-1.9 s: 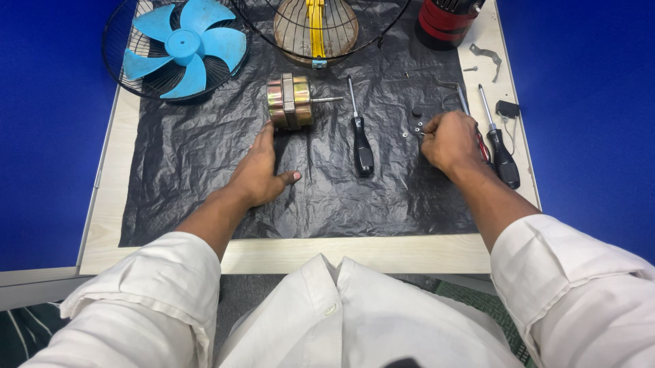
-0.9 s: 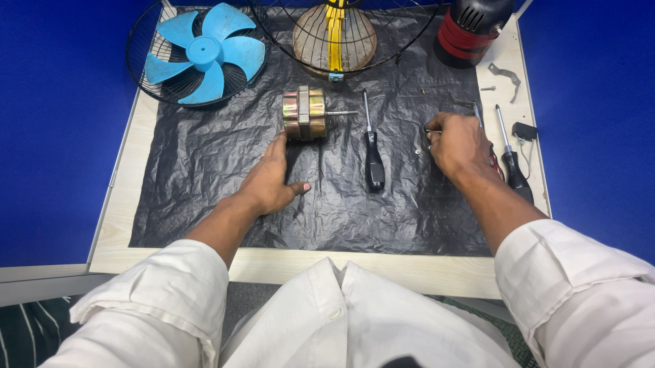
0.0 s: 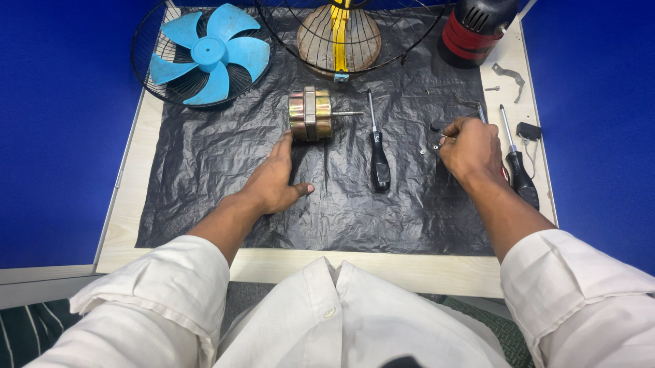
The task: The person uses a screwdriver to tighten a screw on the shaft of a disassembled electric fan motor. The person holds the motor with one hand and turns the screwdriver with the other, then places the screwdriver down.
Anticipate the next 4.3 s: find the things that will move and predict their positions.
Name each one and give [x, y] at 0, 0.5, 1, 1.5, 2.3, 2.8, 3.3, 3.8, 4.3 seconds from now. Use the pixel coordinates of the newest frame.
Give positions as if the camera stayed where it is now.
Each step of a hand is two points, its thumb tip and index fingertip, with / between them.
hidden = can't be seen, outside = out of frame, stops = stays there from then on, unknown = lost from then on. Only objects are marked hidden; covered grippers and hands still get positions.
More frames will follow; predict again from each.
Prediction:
small silver screw: [448, 137] [445, 141] [454, 140] [443, 142] [342, 131] [329, 136] [321, 121] hidden hidden
left hand: [311, 189]/[285, 130] [312, 189]/[285, 131] [310, 188]/[286, 129] [311, 188]/[286, 130] [327, 153]/[322, 138] [322, 151]/[323, 143] [296, 124]/[292, 123] stops
right hand: [445, 141]/[446, 135] [446, 147]/[441, 139] [451, 143]/[452, 137] [441, 144]/[438, 135] [341, 138]/[343, 134] [329, 139]/[331, 140] [329, 122]/[333, 116] [321, 121]/[331, 119] [320, 121]/[328, 117]

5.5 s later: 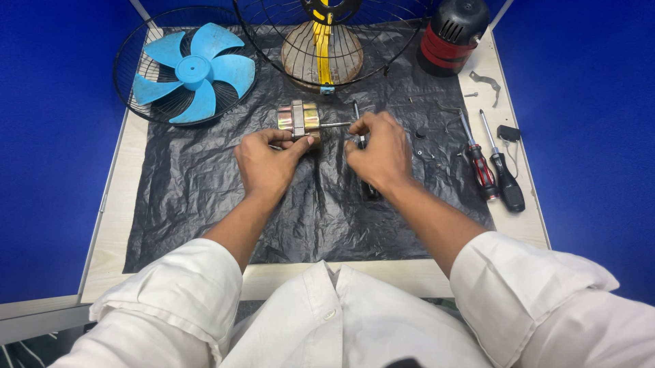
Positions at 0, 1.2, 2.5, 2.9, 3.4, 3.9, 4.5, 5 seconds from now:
black-handled screwdriver: [363, 153] [373, 169] [382, 156] [383, 143] stops
right hand: [347, 144]/[355, 131] [390, 185]/[386, 170] [397, 175]/[391, 154] [413, 135]/[411, 129] [417, 126]/[410, 141] [411, 131]/[412, 129] [416, 136]/[414, 132] [409, 123]/[409, 135]

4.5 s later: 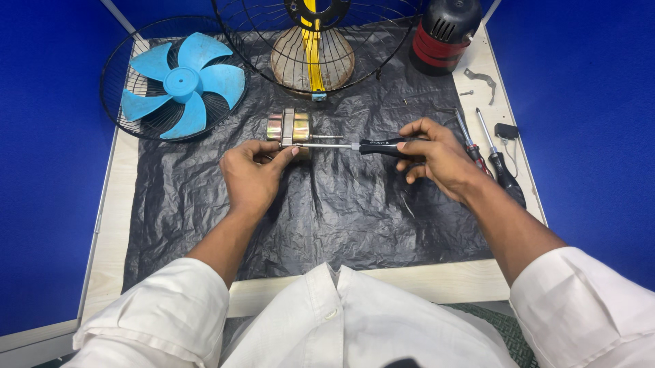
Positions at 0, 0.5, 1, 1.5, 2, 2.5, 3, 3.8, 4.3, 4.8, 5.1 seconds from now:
left hand: [293, 150]/[277, 148] [293, 150]/[275, 149] [275, 146]/[273, 145] stops
right hand: [405, 140]/[403, 137] [398, 128]/[399, 140] [400, 136]/[396, 134] [398, 139]/[395, 134] [394, 139]/[396, 139] [395, 137]/[394, 134] [396, 136]/[397, 133] [397, 126]/[400, 136] [395, 137]/[394, 136] stops

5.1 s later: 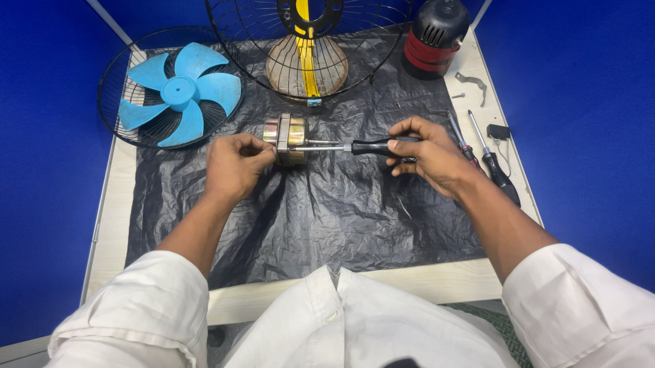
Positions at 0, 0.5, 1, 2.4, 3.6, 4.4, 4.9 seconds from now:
right hand: [391, 141]/[389, 135] [389, 134]/[392, 150] [393, 142]/[390, 142] [393, 138]/[392, 143] [393, 132]/[396, 146] [388, 136]/[388, 145] [388, 142]/[386, 137]

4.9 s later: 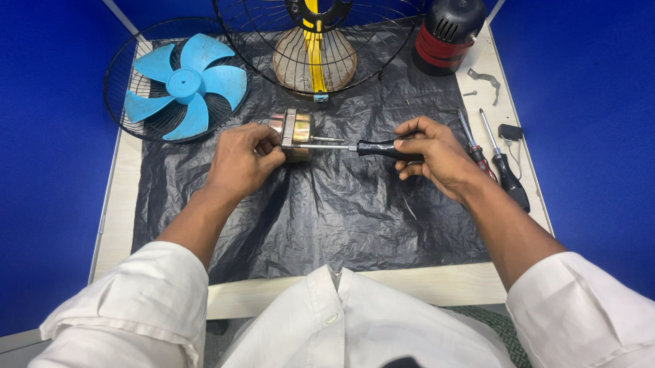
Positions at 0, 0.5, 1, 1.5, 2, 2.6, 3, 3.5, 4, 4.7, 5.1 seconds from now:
right hand: [398, 139]/[396, 134] [397, 132]/[401, 137] [395, 157]/[395, 139] [392, 160]/[393, 143] [397, 140]/[396, 134] [398, 127]/[398, 143] [396, 129]/[397, 143] [395, 133]/[396, 140] stops

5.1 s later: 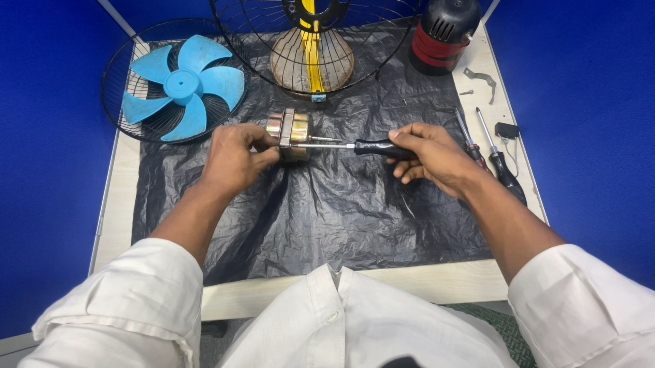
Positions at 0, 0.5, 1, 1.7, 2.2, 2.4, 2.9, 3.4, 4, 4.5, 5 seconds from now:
right hand: [393, 136]/[393, 144] [394, 139]/[394, 144] [391, 141]/[391, 136] [395, 133]/[392, 145] [394, 140]/[390, 149] [393, 149]/[388, 141] [392, 148]/[391, 142] [396, 141]/[396, 136] [397, 129]/[398, 144] [400, 128]/[400, 143] [397, 133]/[398, 126]

